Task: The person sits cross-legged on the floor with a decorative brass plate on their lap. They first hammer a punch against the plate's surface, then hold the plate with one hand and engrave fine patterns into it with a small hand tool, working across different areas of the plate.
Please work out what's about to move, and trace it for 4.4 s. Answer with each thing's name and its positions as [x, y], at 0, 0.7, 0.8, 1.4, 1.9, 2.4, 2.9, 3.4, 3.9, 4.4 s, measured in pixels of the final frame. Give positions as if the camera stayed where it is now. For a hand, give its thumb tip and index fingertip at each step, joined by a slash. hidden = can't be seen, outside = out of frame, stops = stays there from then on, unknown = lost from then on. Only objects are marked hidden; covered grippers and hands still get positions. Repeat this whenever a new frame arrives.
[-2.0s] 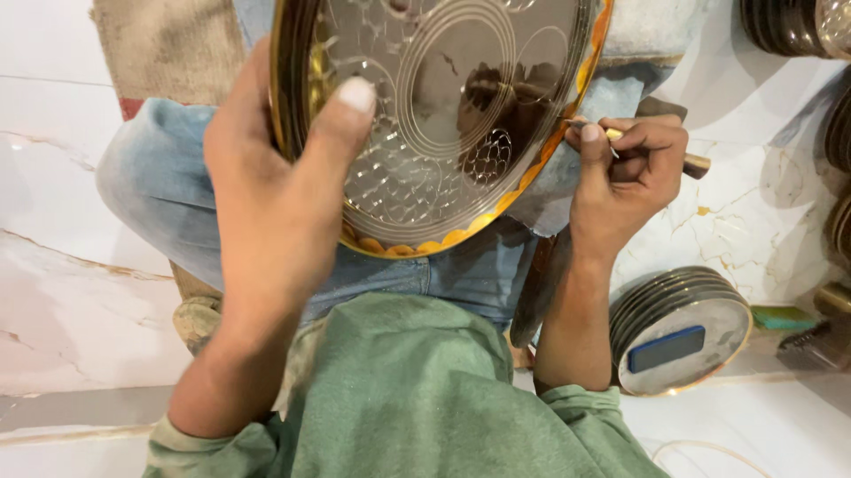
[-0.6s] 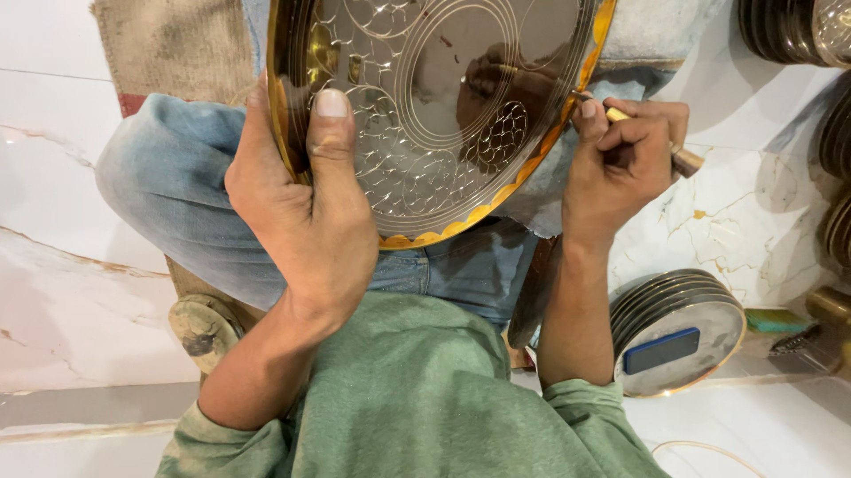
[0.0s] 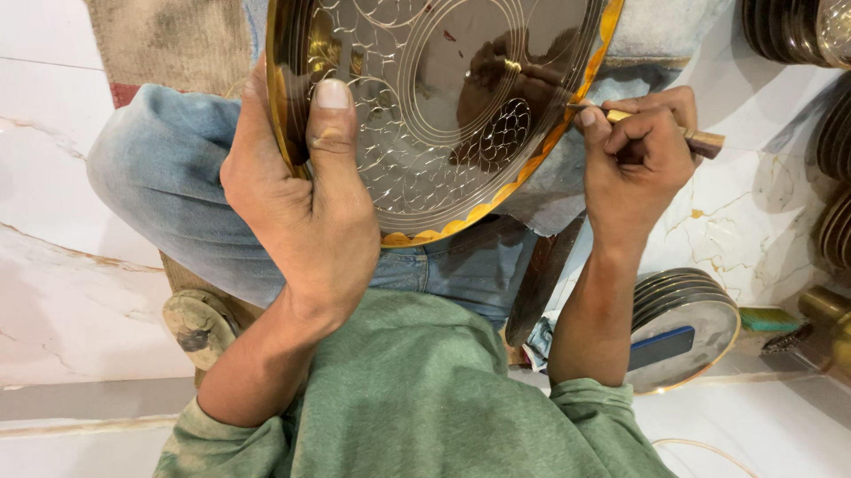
small wooden-handled engraving tool: [642, 126] [646, 126] [643, 125] [637, 129] [644, 124] [642, 124] [643, 128] [643, 131] [632, 144] [631, 137]
left hand: [333, 86]/[309, 51] [331, 86]/[303, 45] [328, 88]/[310, 58] [340, 74]/[315, 40] [322, 83]/outside [326, 91]/[271, 2] [328, 93]/[274, 6] [335, 78]/[278, 0] [328, 90]/[269, 26] [332, 100]/[265, 49]
right hand: [589, 112]/[616, 140] [587, 114]/[617, 141] [597, 111]/[633, 126] [598, 104]/[623, 121] [609, 94]/[620, 123] [595, 91]/[616, 134] [590, 106]/[613, 140] [589, 116]/[625, 142] [595, 118]/[624, 137] [598, 106]/[616, 133]

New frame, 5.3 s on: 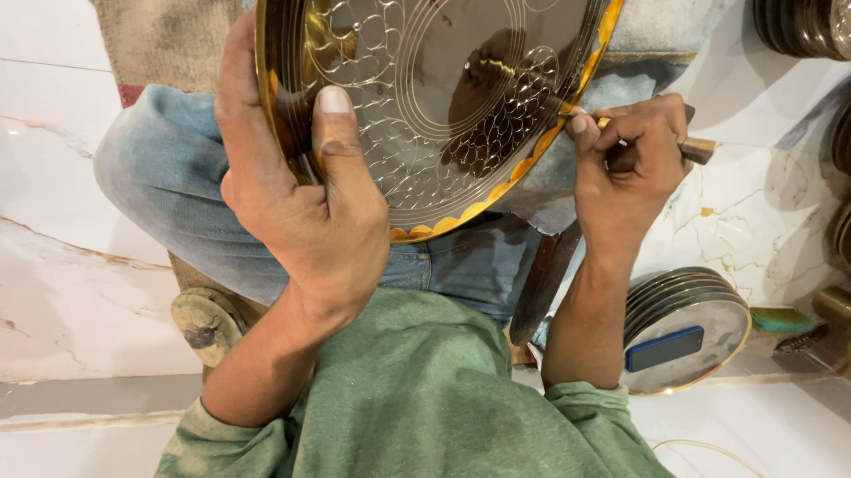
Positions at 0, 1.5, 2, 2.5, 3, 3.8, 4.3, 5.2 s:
engraved brass plate with gold rim: [445, 61] [447, 69] [448, 63] [445, 64] [445, 55] [464, 45] [477, 38] [473, 35]
small wooden-handled engraving tool: [634, 131] [638, 132] [644, 119] [636, 120] [624, 111] [647, 128] [622, 125] [617, 116]
left hand: [321, 117]/[252, 44] [327, 64]/outside [323, 73]/outside [314, 76]/outside [316, 53]/outside [326, 40]/outside [337, 49]/outside [330, 54]/outside
right hand: [574, 112]/[603, 143] [598, 101]/[615, 121] [602, 87]/[618, 117] [587, 91]/[607, 130] [570, 94]/[597, 123] [594, 109]/[620, 123] [584, 95]/[606, 126] [569, 100]/[591, 131]

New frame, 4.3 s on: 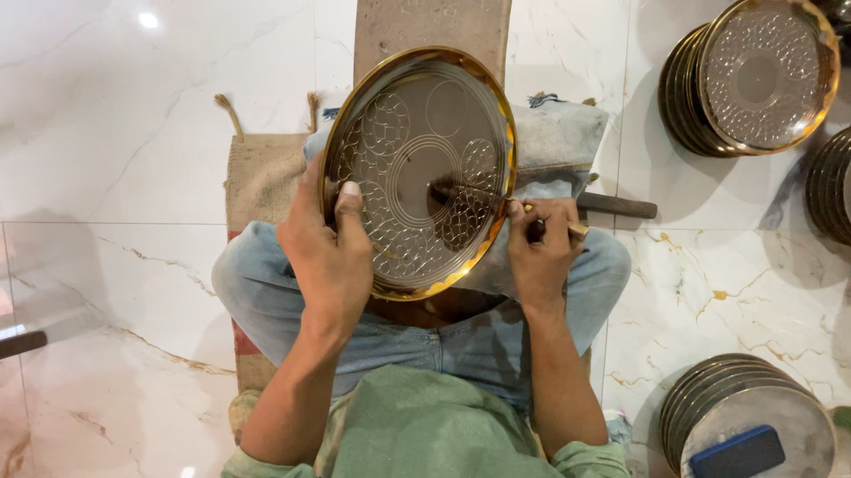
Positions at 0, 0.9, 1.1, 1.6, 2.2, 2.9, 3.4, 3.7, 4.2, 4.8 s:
small wooden-handled engraving tool: [543, 215] [542, 211] [541, 211] [542, 207] [565, 214] [558, 203] [554, 201] [554, 204] [556, 206] [546, 211]
left hand: [348, 188]/[330, 150] [344, 190]/[325, 151] [344, 188]/[327, 151] [346, 189]/[325, 153] [348, 203]/[324, 176] [357, 187]/[348, 160] [358, 184]/[343, 149] [356, 188]/[342, 153] [355, 187]/[340, 150] [355, 198]/[335, 163]
right hand: [513, 201]/[530, 217] [509, 206]/[528, 223] [507, 207]/[527, 223] [506, 211]/[528, 225] [525, 204]/[541, 210] [530, 186]/[541, 196] [522, 187]/[536, 205] [521, 195]/[538, 214] [521, 200]/[543, 217] [517, 197]/[531, 209]

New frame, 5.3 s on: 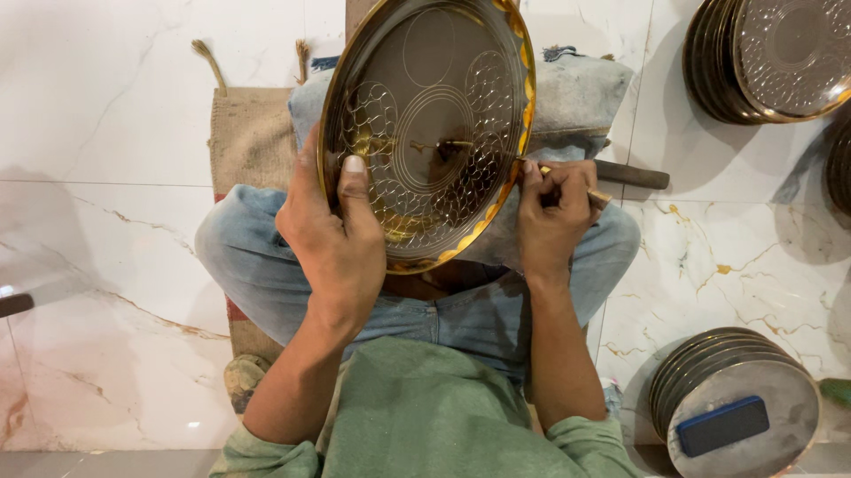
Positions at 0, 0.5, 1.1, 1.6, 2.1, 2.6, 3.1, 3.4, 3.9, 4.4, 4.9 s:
small wooden-handled engraving tool: [561, 181] [563, 177] [565, 180] [567, 173] [577, 170] [575, 165] [569, 166] [568, 168] [568, 171] [582, 174] [564, 176]
left hand: [350, 161]/[325, 118] [350, 156]/[328, 122] [350, 157]/[325, 117] [351, 151]/[340, 133] [344, 158]/[325, 119] [347, 152]/[328, 120] [344, 150]/[322, 113] [343, 149]/[325, 120] [341, 151]/[320, 117] [338, 156]/[317, 120] [340, 161]/[319, 124]
right hand: [529, 163]/[545, 187] [523, 168]/[545, 191] [526, 174]/[549, 195] [527, 169]/[546, 175] [541, 157]/[555, 162] [540, 146]/[553, 164] [532, 153]/[550, 174] [529, 159]/[550, 178] [526, 168]/[551, 185] [543, 164]/[567, 177] [532, 160]/[550, 181]

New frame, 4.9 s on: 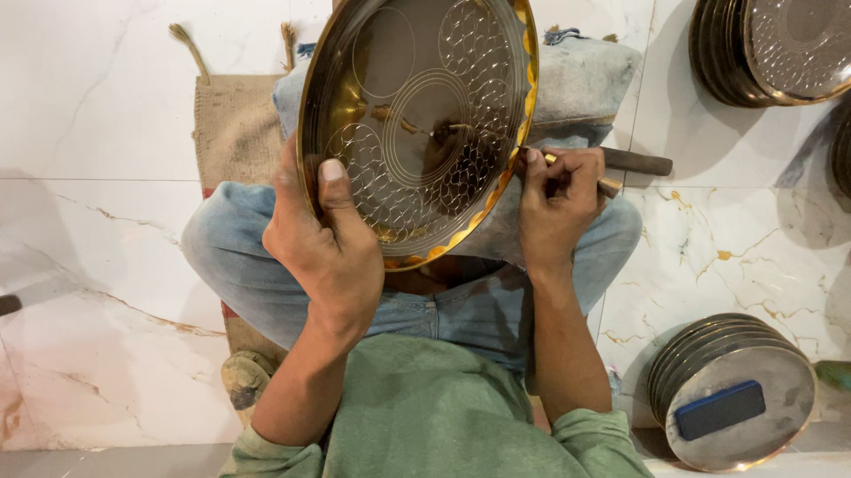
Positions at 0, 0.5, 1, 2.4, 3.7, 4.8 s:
right hand: [533, 150]/[553, 172] [527, 155]/[546, 177] [520, 163]/[545, 181] [532, 150]/[551, 162] [521, 159]/[548, 183] [525, 147]/[545, 169]

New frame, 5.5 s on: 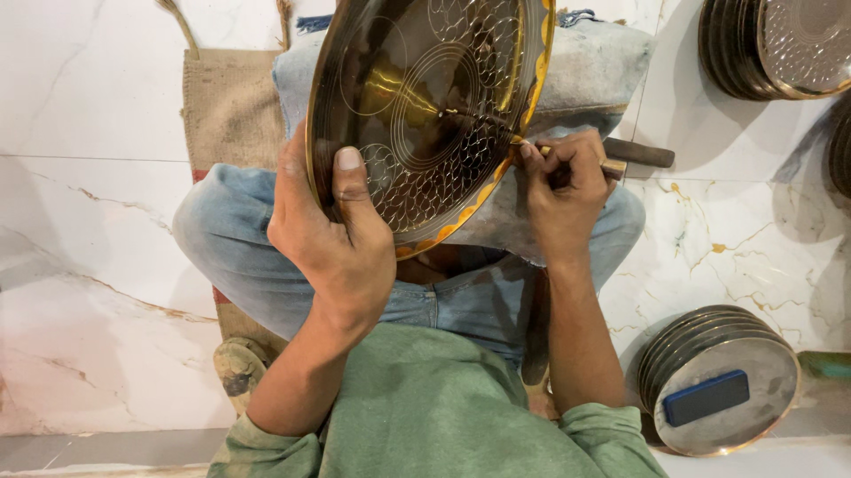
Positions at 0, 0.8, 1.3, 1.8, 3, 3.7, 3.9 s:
left hand: [344, 149]/[313, 123] [344, 147]/[312, 114] [324, 124]/[318, 115] [338, 144]/[323, 122] [336, 141]/[318, 118] [335, 147]/[314, 119] [338, 157]/[317, 132]
right hand: [527, 144]/[552, 165] [527, 151]/[556, 168] [534, 144]/[557, 161] [545, 130]/[563, 151] [532, 148]/[560, 171] [541, 144]/[563, 161] [538, 140]/[559, 161]

